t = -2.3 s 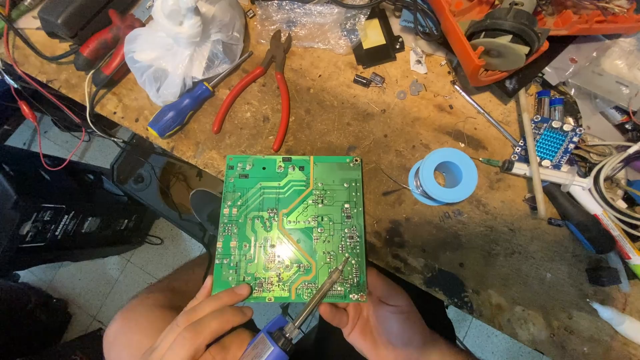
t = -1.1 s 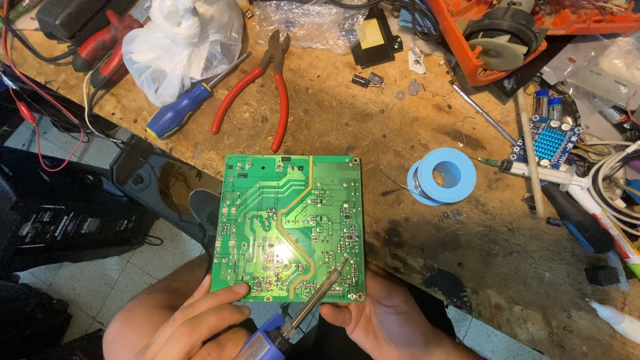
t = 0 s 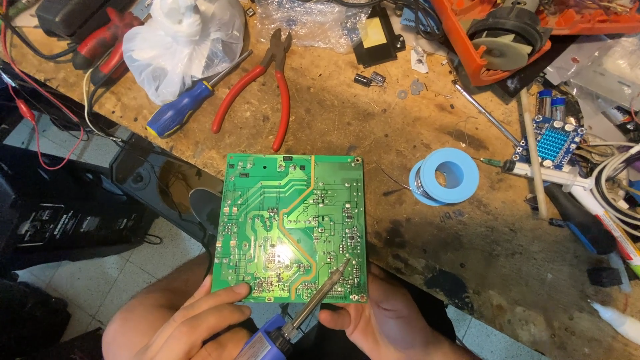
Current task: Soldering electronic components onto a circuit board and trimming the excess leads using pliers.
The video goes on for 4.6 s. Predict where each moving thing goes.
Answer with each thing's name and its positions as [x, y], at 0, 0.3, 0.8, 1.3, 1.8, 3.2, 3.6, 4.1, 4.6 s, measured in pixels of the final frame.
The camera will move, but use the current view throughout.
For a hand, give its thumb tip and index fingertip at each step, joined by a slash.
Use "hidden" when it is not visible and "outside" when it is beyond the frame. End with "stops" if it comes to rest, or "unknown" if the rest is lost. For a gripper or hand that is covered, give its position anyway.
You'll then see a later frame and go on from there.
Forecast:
left hand: [242, 356]/[258, 331] [226, 349]/[242, 310] [223, 347]/[238, 308] [227, 350]/[239, 310] [226, 347]/[236, 308] [223, 347]/[234, 307] [231, 345]/[241, 313] [230, 346]/[241, 307] [227, 346]/[239, 308]
right hand: [354, 273]/[327, 248] [345, 277]/[325, 251] [358, 272]/[331, 246] [351, 278]/[325, 249] [338, 277]/[322, 247] [345, 270]/[326, 248] [354, 272]/[317, 255] [350, 265]/[315, 253] [343, 269]/[309, 257]

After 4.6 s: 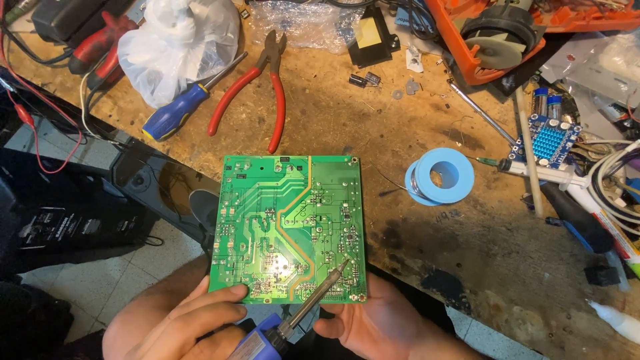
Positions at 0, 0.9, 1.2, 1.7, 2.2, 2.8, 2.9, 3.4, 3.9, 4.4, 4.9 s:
green circuit board: [289, 229] [294, 221] [294, 215] [286, 191] [283, 212] [283, 224] [283, 221] [297, 203] [291, 195] [306, 204] [292, 207]
blue soldering iron: [273, 334] [248, 337] [218, 299] [147, 217] [175, 249] [209, 290] [207, 287] [197, 259] [180, 255] [207, 270] [207, 267]
small black capacitor with leads: hidden hidden hidden hidden hidden hidden hidden hidden [563, 217] [584, 269] [378, 241]
left hand: [224, 348]/[236, 310] [207, 359]/[223, 324] [222, 311]/[221, 287] [224, 224]/[184, 210] [245, 263]/[187, 250] [257, 288]/[213, 283] [258, 285]/[209, 284] [258, 266]/[234, 258] [245, 239]/[214, 225] [260, 273]/[240, 287] [257, 262]/[199, 264]
right hand: [339, 269]/[305, 258] [359, 261]/[317, 247] [364, 266]/[328, 247] [362, 348]/[348, 308] [438, 257]/[437, 237] [306, 92]/[306, 92] [313, 95]/[306, 89] [576, 176]/[561, 145] [575, 237]/[563, 209] [582, 288]/[574, 273] [377, 254]/[379, 233]

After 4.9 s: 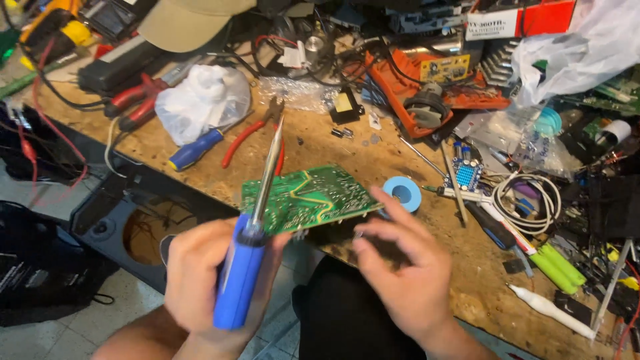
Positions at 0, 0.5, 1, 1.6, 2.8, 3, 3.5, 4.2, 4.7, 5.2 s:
green circuit board: [308, 200] [321, 177] [317, 158] [318, 158] [318, 159] [317, 159] [317, 161] [319, 161] stops
blue soldering iron: [251, 240] [264, 132] [264, 106] [265, 108] [266, 110] [266, 112] [269, 118] [270, 121] [274, 127] [274, 131]
small black capacitor with leads: [358, 234] [407, 166] [386, 155] [382, 154] [372, 160] [372, 160] [366, 162] [370, 162] stops
left hand: [283, 238]/[246, 237] [301, 170]/[257, 159] [293, 133]/[256, 132] [293, 137]/[256, 133] [296, 141]/[256, 135] [295, 140]/[257, 136] [295, 144]/[258, 144] [293, 146]/[260, 146] [295, 149]/[265, 153] [293, 152]/[266, 153]
right hand: [358, 243]/[358, 228] [408, 177]/[404, 166] [389, 155]/[389, 153] [382, 162]/[392, 143] [376, 163]/[378, 168] [374, 160]/[375, 167] [367, 163]/[375, 166] [366, 167]/[375, 157] [369, 164]/[378, 159] [372, 171]/[378, 161]

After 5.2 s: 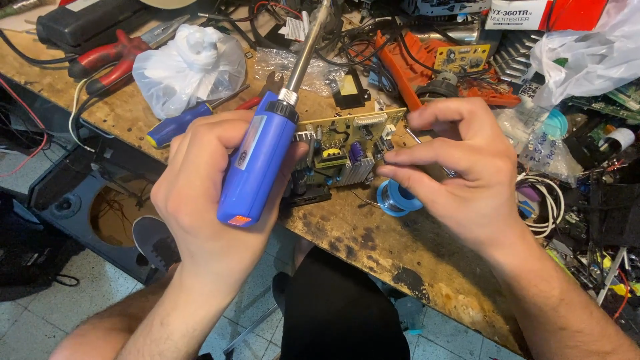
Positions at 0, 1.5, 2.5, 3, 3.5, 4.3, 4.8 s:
green circuit board: [331, 155] [335, 155] [335, 156] [334, 156] [339, 163] [355, 187] [345, 167]
blue soldering iron: [281, 112] [282, 117] [284, 124] [285, 126] [288, 147] [300, 219] [284, 172]
small black capacitor with leads: [382, 160] [391, 158] [385, 162] [389, 162] [384, 172] [393, 199] [393, 178]
left hand: [300, 138]/[271, 138] [302, 141]/[272, 144] [303, 146]/[272, 150] [302, 148]/[273, 155] [306, 164]/[279, 166] [276, 264]/[288, 224] [297, 183]/[279, 185]
right hand: [383, 166]/[392, 156] [381, 163]/[396, 164] [388, 167]/[390, 158] [386, 166]/[396, 166] [382, 187]/[392, 166] [386, 215]/[404, 198] [385, 185]/[399, 177]

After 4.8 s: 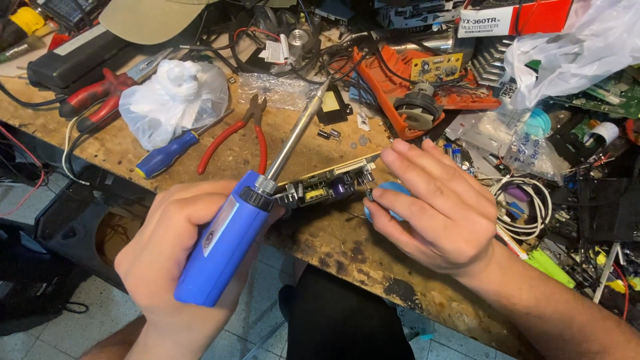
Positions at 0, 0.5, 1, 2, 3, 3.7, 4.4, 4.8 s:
green circuit board: [318, 188] [317, 191] [326, 199] [317, 219] [313, 222] [312, 227] stops
blue soldering iron: [255, 199] [260, 211] [268, 227] [213, 262] [275, 204] [278, 217] stops
left hand: [268, 209]/[250, 212] [262, 216]/[251, 220] [260, 234]/[262, 236] [257, 290]/[218, 240] [247, 171]/[248, 216] [245, 188]/[246, 226] stops
right hand: [362, 200]/[374, 191] [368, 206]/[374, 193] [376, 210]/[384, 199] [367, 247]/[375, 231] [390, 278]/[372, 247] [391, 280]/[382, 258] [389, 276]/[376, 259] [397, 281]/[377, 265]

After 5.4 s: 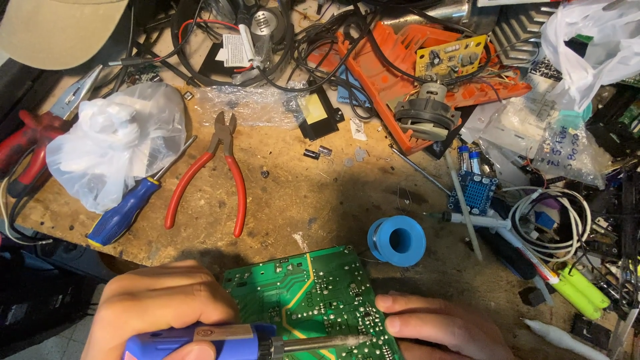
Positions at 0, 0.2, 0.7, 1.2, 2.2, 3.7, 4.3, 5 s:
green circuit board: [304, 313] [300, 310] [282, 307] [286, 278] [287, 285] [290, 333] [285, 316] [291, 300]
blue soldering iron: [260, 347] [257, 336] [158, 320] [151, 225] [150, 237] outside outside outside
light blue solder spool: [397, 241] [397, 241] [397, 241] [397, 241] [397, 241] [397, 241] [397, 241] [421, 266]
left hand: [206, 353]/[226, 339] [207, 342]/[221, 336] outside/[189, 323] [217, 292]/[164, 256] [217, 301]/[165, 263] outside outside outside
right hand: [416, 348]/[390, 325] [411, 347]/[387, 323] [357, 337]/[372, 315] [359, 292]/[373, 283] [359, 277]/[378, 278] [372, 317]/[378, 312] [376, 316]/[373, 248] [407, 266]/[400, 226]

